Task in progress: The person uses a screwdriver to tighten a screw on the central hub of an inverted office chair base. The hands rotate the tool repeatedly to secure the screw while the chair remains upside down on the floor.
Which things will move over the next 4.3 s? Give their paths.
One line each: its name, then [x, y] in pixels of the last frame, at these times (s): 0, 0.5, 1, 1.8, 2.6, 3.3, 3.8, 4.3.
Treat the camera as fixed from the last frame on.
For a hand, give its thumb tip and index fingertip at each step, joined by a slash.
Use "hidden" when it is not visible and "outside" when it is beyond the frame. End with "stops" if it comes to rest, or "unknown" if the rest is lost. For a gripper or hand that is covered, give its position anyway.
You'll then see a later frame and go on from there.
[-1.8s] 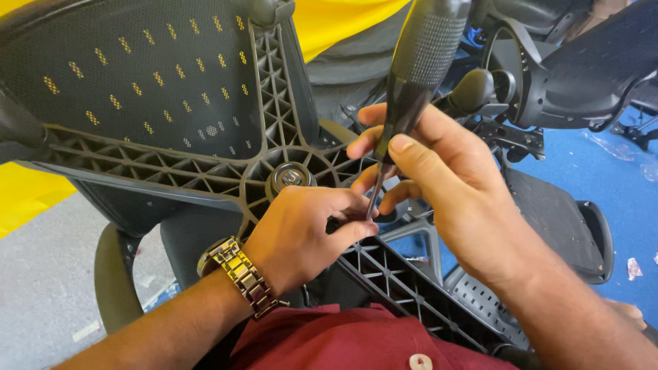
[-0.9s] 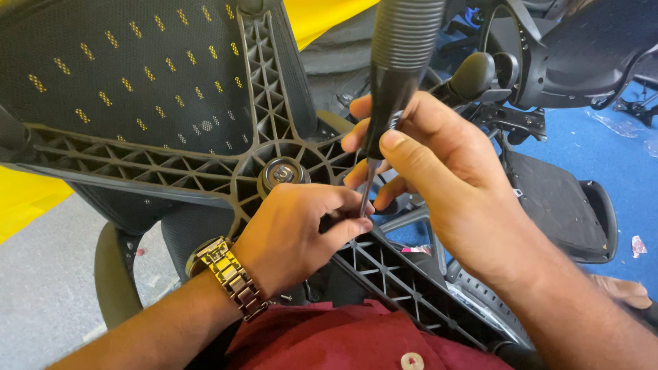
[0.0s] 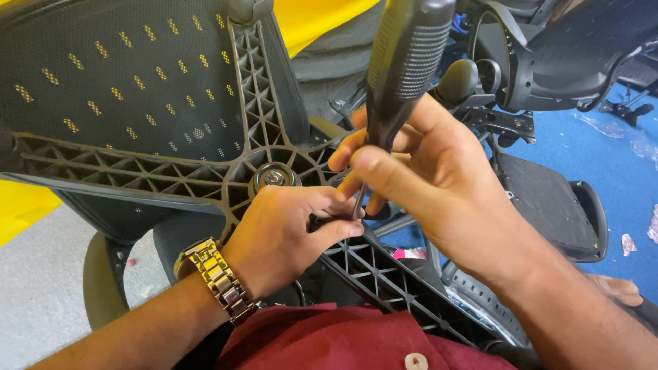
black-handled screwdriver: [391, 105] [378, 113] [386, 107] [386, 104] [386, 99] [376, 102] [383, 98] [389, 101]
right hand: [362, 156]/[353, 121] [357, 164]/[350, 128] [363, 165]/[339, 129] [353, 163]/[350, 132] [378, 142]/[347, 118] [354, 162]/[352, 139] [357, 165]/[358, 132] [359, 159]/[358, 127]

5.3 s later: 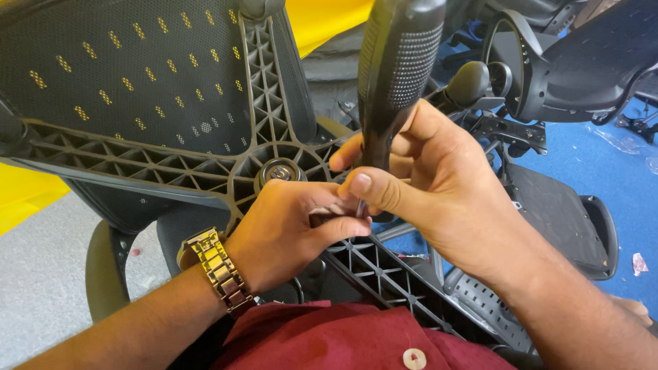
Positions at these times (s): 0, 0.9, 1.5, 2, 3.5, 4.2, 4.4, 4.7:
black-handled screwdriver: [383, 115] [378, 103] [383, 119] [394, 104] [372, 96] [375, 99] [372, 96] [368, 103]
left hand: [364, 228]/[366, 217] [351, 222]/[355, 212] [357, 180]/[361, 131] [400, 137]/[394, 114] [370, 126]/[386, 116] [385, 138]/[392, 111] [378, 131]/[394, 120] [380, 139]/[386, 115]
right hand: [360, 175]/[357, 139] [374, 151]/[347, 141] [364, 169]/[362, 134] [371, 169]/[342, 154] [373, 156]/[350, 146] [361, 160]/[344, 146] [376, 155]/[345, 139] [362, 166]/[349, 135]

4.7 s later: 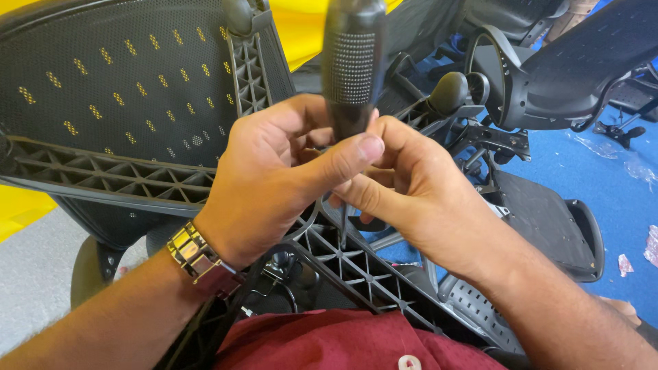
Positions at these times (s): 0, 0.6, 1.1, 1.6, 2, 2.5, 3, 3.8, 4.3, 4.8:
black-handled screwdriver: [350, 115] [357, 109] [353, 109] [346, 110] [355, 109] [353, 108] [354, 112] [362, 104] [344, 102] [372, 105]
left hand: [361, 149]/[368, 125] [357, 146]/[380, 133] [357, 152]/[373, 129] [354, 146]/[373, 135] [355, 159]/[369, 145] [365, 153]/[375, 132] [364, 154]/[373, 134] [348, 128]/[373, 115] [356, 142]/[366, 127] [356, 152]/[365, 118]
right hand: [346, 174]/[334, 145] [350, 168]/[335, 152] [349, 175]/[339, 157] [350, 167]/[323, 160] [348, 180]/[333, 148] [346, 174]/[332, 152] [342, 178]/[329, 151] [346, 174]/[339, 161] [344, 174]/[322, 160] [351, 169]/[330, 147]

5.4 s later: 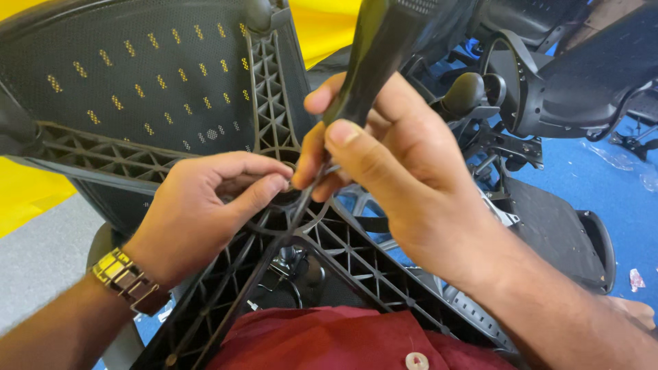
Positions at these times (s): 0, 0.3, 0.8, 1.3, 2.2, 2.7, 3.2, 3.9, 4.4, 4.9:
black-handled screwdriver: [360, 87] [322, 109] [279, 121] [241, 132] [255, 127] [250, 122] [266, 124] [247, 118] [258, 120] [269, 117]
left hand: [273, 186]/[285, 176] [248, 233]/[257, 220] [247, 261]/[246, 235] [246, 237]/[248, 220] [265, 172]/[262, 128] [260, 163]/[271, 130] [260, 167]/[276, 137] [265, 160]/[278, 130] [256, 165]/[276, 154] [257, 165]/[276, 137]
right hand: [338, 126]/[314, 103] [296, 166]/[268, 145] [250, 189]/[242, 164] [234, 204]/[233, 170] [239, 196]/[233, 157] [245, 191]/[235, 169] [266, 203]/[239, 164] [242, 189]/[225, 169] [241, 194]/[224, 169] [246, 192]/[230, 170]

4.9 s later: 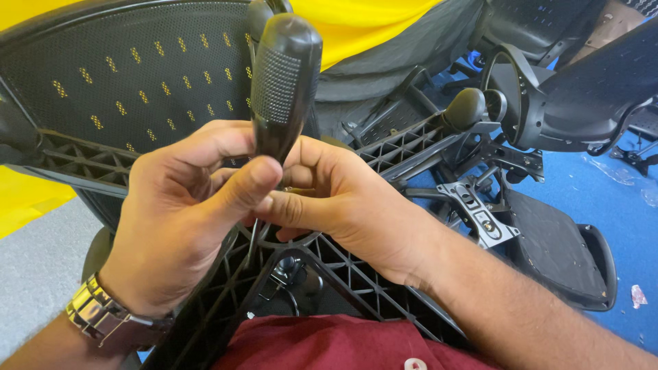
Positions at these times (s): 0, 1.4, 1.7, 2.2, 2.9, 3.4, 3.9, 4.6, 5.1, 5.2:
black-handled screwdriver: [278, 125] [296, 155] [271, 162] [223, 180] [206, 255] [208, 219] [196, 236] [221, 238] [177, 233] [182, 236]
left hand: [265, 171]/[284, 144] [299, 231]/[305, 176] [280, 234]/[290, 172] [266, 262]/[273, 198] [263, 309]/[267, 250] [273, 281]/[282, 198] [271, 291]/[262, 247] [265, 298]/[286, 173] [251, 282]/[264, 231] [257, 291]/[259, 248]
right hand: [255, 197]/[240, 175] [271, 237]/[242, 195] [279, 245]/[232, 204] [254, 254]/[226, 218] [262, 292]/[227, 252] [260, 277]/[229, 235] [252, 283]/[241, 247] [272, 296]/[228, 234] [248, 283]/[221, 251] [247, 285]/[217, 243]

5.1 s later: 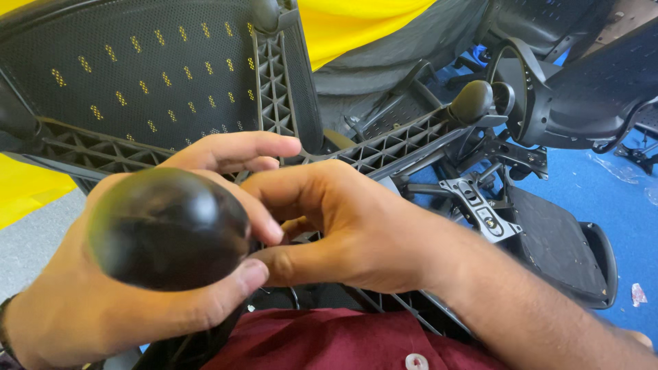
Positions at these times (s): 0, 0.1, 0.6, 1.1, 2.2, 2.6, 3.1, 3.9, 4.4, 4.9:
black-handled screwdriver: [175, 231] [179, 234] [243, 184] [277, 161] [337, 153] [348, 157] [349, 157] [348, 164] [309, 152] [331, 163]
left hand: [251, 284]/[265, 231] [256, 293]/[260, 248] [269, 254]/[280, 166] [293, 234]/[303, 192] [329, 219]/[343, 184] [332, 203]/[351, 175] [339, 203]/[351, 144] [349, 212]/[353, 144] [318, 211]/[334, 166] [329, 223]/[338, 161]
right hand: [248, 285]/[220, 250] [246, 287]/[217, 242] [258, 256]/[227, 193] [282, 243]/[260, 209] [308, 232]/[282, 214] [317, 230]/[287, 196] [317, 218]/[287, 181] [300, 233]/[283, 201] [289, 222]/[262, 192] [286, 242]/[267, 203]

